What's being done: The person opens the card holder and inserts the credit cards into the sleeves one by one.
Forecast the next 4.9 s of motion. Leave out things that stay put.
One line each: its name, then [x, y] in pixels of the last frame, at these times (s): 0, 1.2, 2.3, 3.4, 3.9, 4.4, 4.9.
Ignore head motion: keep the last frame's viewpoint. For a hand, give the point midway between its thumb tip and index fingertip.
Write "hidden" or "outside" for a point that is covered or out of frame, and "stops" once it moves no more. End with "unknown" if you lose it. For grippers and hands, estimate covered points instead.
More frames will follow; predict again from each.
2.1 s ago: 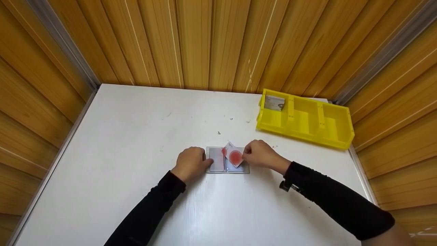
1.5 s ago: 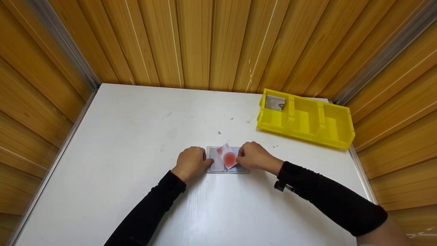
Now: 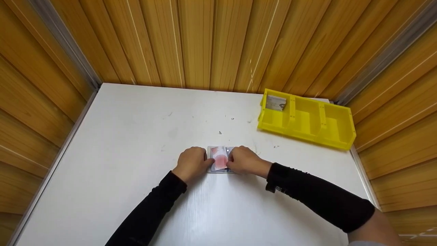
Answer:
beige card holder with clear sleeves: [227, 160] [226, 159] [228, 160] [229, 159] [229, 159] [242, 158] [237, 159]
white credit card with red circles: [219, 158] [218, 158] [218, 158] [218, 158] [218, 158] [231, 159] [232, 160]
left hand: [212, 164] [212, 164] [212, 164] [210, 162] [206, 153] [205, 155] [201, 150]
right hand: [234, 169] [231, 170] [244, 157] [257, 160] [264, 159] [272, 154] [248, 150]

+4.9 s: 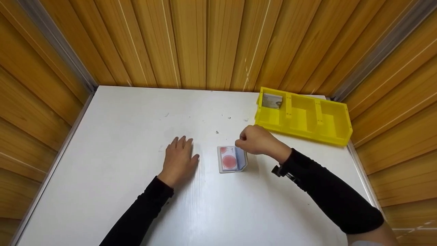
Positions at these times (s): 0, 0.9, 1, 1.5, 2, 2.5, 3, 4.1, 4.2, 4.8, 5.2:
beige card holder with clear sleeves: [234, 158] [231, 150] [229, 158] [227, 163] [228, 156] [228, 156] [224, 159] [245, 139] [244, 132] [224, 144] [228, 152]
right hand: [245, 149] [211, 161] [212, 159] [220, 153] [237, 145] [239, 154] [234, 155] [248, 134] [247, 133] [230, 149] [221, 155]

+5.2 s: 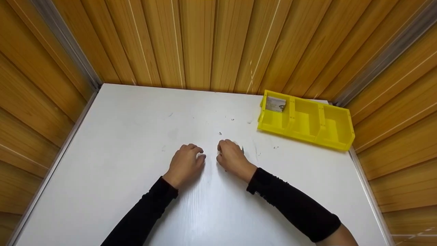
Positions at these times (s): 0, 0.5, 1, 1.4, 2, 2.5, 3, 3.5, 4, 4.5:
left hand: [206, 157] [208, 157] [211, 157] [218, 157] [223, 157] [223, 157] [223, 155] [222, 159] [223, 163] [224, 164]
right hand: [224, 156] [228, 152] [244, 147] [248, 157] [245, 163] [243, 165] [242, 167] [246, 158] stops

